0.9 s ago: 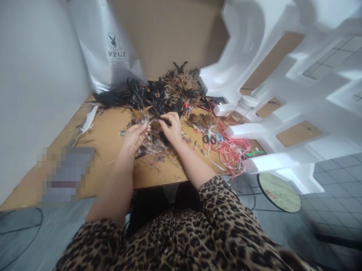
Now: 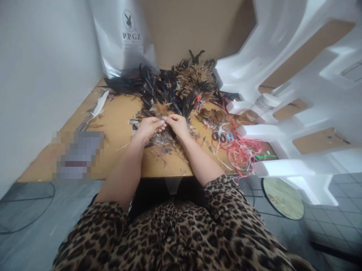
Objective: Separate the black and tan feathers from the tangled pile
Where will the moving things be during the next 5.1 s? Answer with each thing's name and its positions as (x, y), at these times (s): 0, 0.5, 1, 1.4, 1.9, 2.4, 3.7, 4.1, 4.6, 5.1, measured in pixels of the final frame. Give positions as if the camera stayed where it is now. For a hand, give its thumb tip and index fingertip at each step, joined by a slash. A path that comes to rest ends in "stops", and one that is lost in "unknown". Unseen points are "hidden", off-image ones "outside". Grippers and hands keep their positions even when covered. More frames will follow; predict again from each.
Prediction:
bunch of tan feathers: (161, 111) (144, 106) (144, 106) (153, 108) (137, 98) (129, 100) (134, 102) (136, 102) (144, 103) (152, 106)
dark feather with pale fluffy base: hidden hidden hidden hidden hidden hidden (152, 104) (156, 100) (172, 105) (169, 107)
left hand: (165, 122)/(165, 124) (152, 114)/(151, 116) (152, 113)/(152, 115) (158, 117)/(157, 118) (144, 110)/(143, 113) (137, 108)/(137, 110) (142, 109)/(142, 111) (148, 109)/(146, 111) (154, 114)/(154, 114) (159, 116)/(158, 116)
right hand: (164, 117)/(165, 120) (172, 115)/(171, 116) (167, 115)/(167, 117) (171, 109)/(170, 111) (170, 113)/(169, 115) (170, 119)/(168, 118) (153, 109)/(154, 109) (160, 103)/(159, 104) (173, 106)/(175, 108) (171, 109)/(171, 110)

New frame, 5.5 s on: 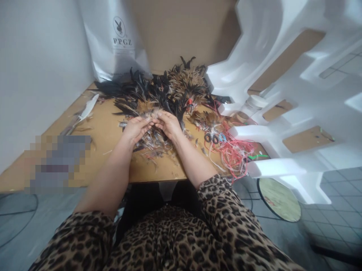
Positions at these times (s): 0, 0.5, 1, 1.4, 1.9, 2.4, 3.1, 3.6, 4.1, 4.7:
bunch of tan feathers: (145, 108) (143, 107) (148, 110) (139, 107) (134, 104) (137, 107) (137, 107) (138, 108) (140, 108) (143, 108)
left hand: (151, 119)/(150, 119) (150, 118)/(148, 119) (153, 121)/(153, 123) (147, 117)/(146, 119) (144, 114)/(143, 117) (146, 116)/(145, 119) (146, 116)/(145, 118) (148, 117)/(147, 119) (148, 117)/(147, 119) (150, 119)/(150, 121)
right hand: (158, 112)/(158, 114) (153, 116)/(155, 117) (154, 117)/(155, 119) (154, 120)/(154, 122) (158, 131)/(159, 132) (156, 132)/(157, 134) (157, 124)/(160, 124) (157, 119)/(163, 122) (152, 119)/(157, 123) (160, 114)/(165, 118)

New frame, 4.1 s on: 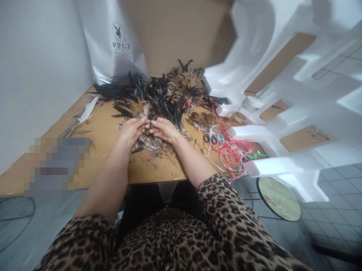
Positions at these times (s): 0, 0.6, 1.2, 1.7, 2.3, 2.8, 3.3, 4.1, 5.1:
bunch of tan feathers: (139, 110) (142, 110) (148, 113) (137, 108) (130, 108) (132, 109) (132, 108) (126, 106) (127, 108)
bunch of black feathers: (176, 111) (176, 111) (176, 111) (176, 111) (177, 102) (177, 103) (170, 101) (161, 98) (168, 102)
left hand: (147, 119)/(146, 121) (149, 121)/(149, 122) (153, 126)/(153, 127) (146, 118)/(145, 120) (141, 117)/(141, 119) (142, 117)/(142, 119) (143, 116)/(142, 119) (137, 114)/(136, 117) (138, 116)/(138, 118)
right hand: (151, 120)/(156, 124) (159, 116)/(164, 119) (159, 116)/(164, 119) (169, 111)/(169, 110) (177, 115)/(179, 117) (178, 114)/(179, 114) unknown

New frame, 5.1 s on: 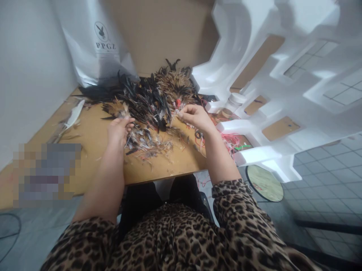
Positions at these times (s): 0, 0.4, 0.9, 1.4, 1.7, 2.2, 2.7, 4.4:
bunch of tan feathers: (117, 110) (122, 109) (122, 110) (128, 112) (129, 111) (124, 108) (138, 116) (141, 114)
slender tan feather: hidden hidden (163, 130) (149, 119) (154, 112) (144, 122) (148, 118) hidden
left hand: (130, 117)/(129, 119) (133, 118)/(132, 121) (133, 118)/(133, 120) (138, 120)/(138, 122) (139, 121)/(139, 121) (135, 119)/(134, 119) (145, 125)/(145, 126) (146, 124)/(144, 124)
right hand: (178, 115)/(181, 118) (184, 130)/(184, 131) (167, 129)/(166, 131) (154, 121)/(153, 121) (151, 119)/(152, 122) (151, 124)/(151, 124) (152, 119)/(152, 119) (145, 120)/(148, 123)

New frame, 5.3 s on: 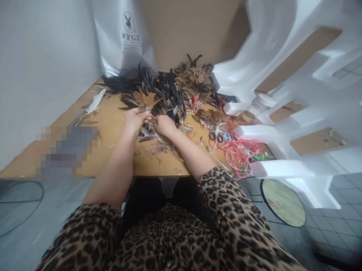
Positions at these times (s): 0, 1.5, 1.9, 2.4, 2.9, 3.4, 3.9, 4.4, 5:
bunch of tan feathers: (143, 101) (139, 101) (141, 103) (146, 104) (146, 105) (145, 104) (142, 104) (136, 102) (138, 102)
right hand: (155, 124)/(155, 123) (157, 116)/(158, 113) (162, 110)/(161, 111) (158, 137)/(163, 136) (169, 122)/(168, 122) (164, 126)/(163, 127) (153, 134)/(152, 135) (160, 121)/(159, 123) (162, 124)/(162, 127)

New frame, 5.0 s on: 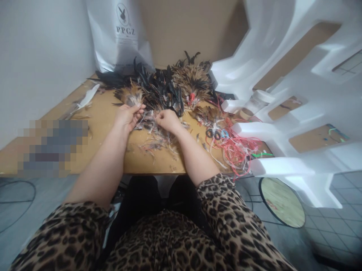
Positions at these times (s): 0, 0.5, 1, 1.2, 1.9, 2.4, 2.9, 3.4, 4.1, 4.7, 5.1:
bunch of tan feathers: (131, 96) (140, 99) (140, 99) (133, 97) (141, 98) (144, 102) (144, 101) (144, 103) (148, 103) (150, 105) (152, 106)
small feather with grey down: hidden hidden hidden hidden (158, 123) (154, 118) (159, 105) (150, 104) hidden hidden hidden
left hand: (142, 105)/(141, 104) (148, 109)/(147, 108) (147, 108)/(145, 107) (144, 106)/(142, 105) (149, 108)/(147, 107) (151, 112)/(150, 111) (150, 112)/(150, 109) (149, 111)/(148, 110) (153, 112)/(151, 109) (157, 117)/(156, 113) (158, 121)/(157, 120)
right hand: (157, 119)/(157, 123) (160, 117)/(158, 117) (157, 126)/(156, 128) (159, 119)/(158, 122) (163, 127)/(160, 126) (157, 120)/(158, 122) (163, 104)/(161, 106) (154, 113)/(151, 113) (157, 110)/(157, 113) (157, 112)/(156, 113) (152, 115)/(155, 117)

